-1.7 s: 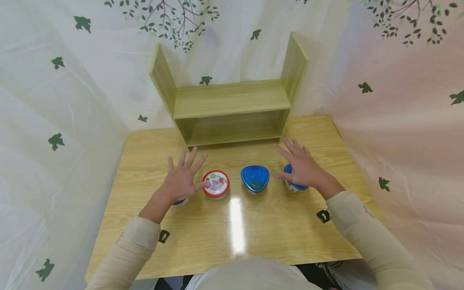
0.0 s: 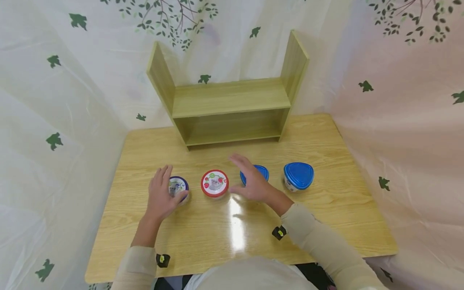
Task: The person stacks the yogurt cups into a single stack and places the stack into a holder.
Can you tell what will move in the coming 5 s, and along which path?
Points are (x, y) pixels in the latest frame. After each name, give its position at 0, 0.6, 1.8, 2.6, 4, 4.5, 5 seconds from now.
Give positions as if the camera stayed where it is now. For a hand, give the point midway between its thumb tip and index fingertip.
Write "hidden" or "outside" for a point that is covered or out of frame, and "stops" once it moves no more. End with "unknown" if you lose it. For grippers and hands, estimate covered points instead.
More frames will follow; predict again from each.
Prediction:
yogurt cup with round purple-rimmed lid: (178, 189) (178, 189) (176, 189) (176, 187) (176, 189) (176, 194) (175, 199)
yogurt cup with round red-rimmed lid: (215, 184) (215, 184) (215, 183) (212, 186) (198, 170) (182, 174) (176, 179)
left hand: (180, 179) (172, 187) (175, 189) (179, 187) stops
right hand: (229, 173) (215, 186) (217, 183) (215, 185) (200, 170) (184, 173) (177, 178)

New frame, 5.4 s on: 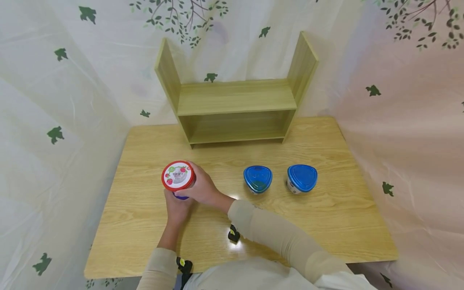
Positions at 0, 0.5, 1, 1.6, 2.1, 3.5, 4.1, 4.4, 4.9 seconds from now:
yogurt cup with triangular blue-green lid: (258, 180) (258, 180) (258, 180) (258, 179) (258, 179) (255, 176) (247, 167) (238, 164) (222, 159)
right hand: (181, 176) (202, 168) (247, 165) (259, 175) (259, 177) (257, 173) (248, 163) (239, 160) (222, 156)

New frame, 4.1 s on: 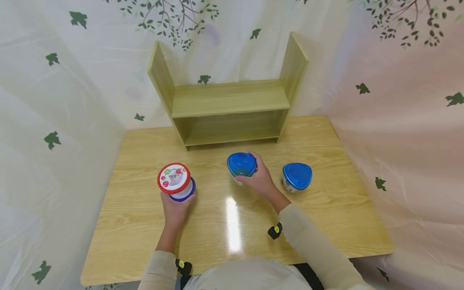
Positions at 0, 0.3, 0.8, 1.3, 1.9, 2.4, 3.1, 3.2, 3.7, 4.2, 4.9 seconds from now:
yogurt cup with round red-rimmed lid: (176, 180) (176, 181) (176, 181) (176, 181) (175, 185) (173, 188) (173, 190) (173, 190) (174, 190) (178, 187) (179, 187)
yogurt cup with triangular blue-green lid: (242, 167) (234, 164) (217, 160) (199, 154) (172, 159) (164, 165) (163, 165) (163, 165) (164, 165) (168, 167) (170, 168)
right hand: (244, 163) (234, 160) (217, 157) (199, 151) (172, 154) (162, 160) (162, 160) (162, 160) (165, 156) (181, 153) (230, 151)

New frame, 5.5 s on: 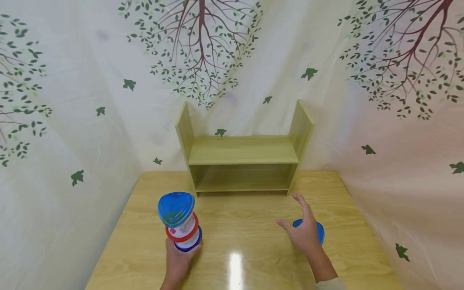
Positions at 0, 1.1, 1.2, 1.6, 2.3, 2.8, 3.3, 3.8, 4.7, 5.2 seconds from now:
yogurt cup with triangular blue lid: (310, 232) (310, 232) (310, 232) (306, 234) (307, 234) (306, 234) (302, 229) (280, 223) (262, 210) (257, 200)
right hand: (287, 205) (310, 221) (310, 223) (310, 228) (310, 229) (308, 230) (305, 223) (283, 216) (263, 202) (257, 192)

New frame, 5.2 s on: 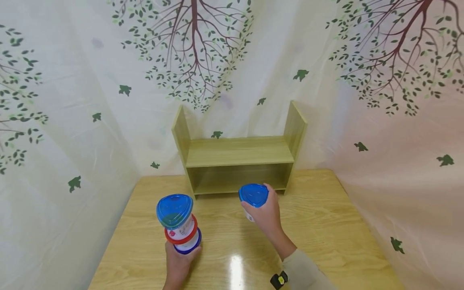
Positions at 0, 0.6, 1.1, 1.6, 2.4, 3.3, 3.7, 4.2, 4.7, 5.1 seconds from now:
yogurt cup with triangular blue lid: (254, 198) (235, 188) (219, 184) (200, 180) (173, 182) (164, 186) (164, 186) stops
right hand: (254, 192) (236, 181) (220, 176) (201, 173) (174, 175) (164, 178) (163, 178) (165, 179) (168, 176) (196, 162)

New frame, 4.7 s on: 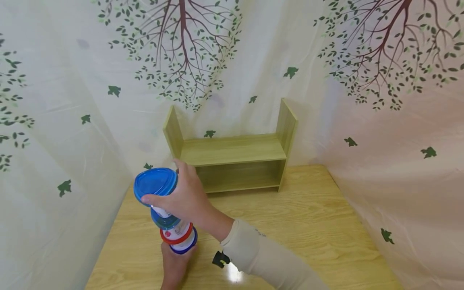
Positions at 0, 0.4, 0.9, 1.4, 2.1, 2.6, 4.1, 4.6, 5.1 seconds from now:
yogurt cup with round purple-rimmed lid: (184, 248) (184, 248) (184, 248) (184, 248) (189, 245) (195, 244) (210, 229) (216, 219) (219, 211)
yogurt cup with round red-rimmed lid: (179, 238) (179, 237) (179, 236) (179, 236) (185, 234) (191, 233) (208, 216) (213, 207) (217, 198)
yogurt cup with triangular blue-green lid: (170, 221) (171, 219) (172, 219) (172, 219) (180, 216) (187, 215) (205, 199) (210, 188) (216, 179)
yogurt cup with triangular blue lid: (157, 188) (158, 190) (159, 190) (158, 190) (170, 187) (177, 186) (200, 165) (205, 154) (211, 143)
left hand: (186, 236) (186, 235) (185, 235) (184, 237) (188, 235) (195, 233) (212, 217) (217, 209) (220, 201)
right hand: (160, 176) (189, 162) (236, 152) (272, 155) (289, 157) (283, 153) stops

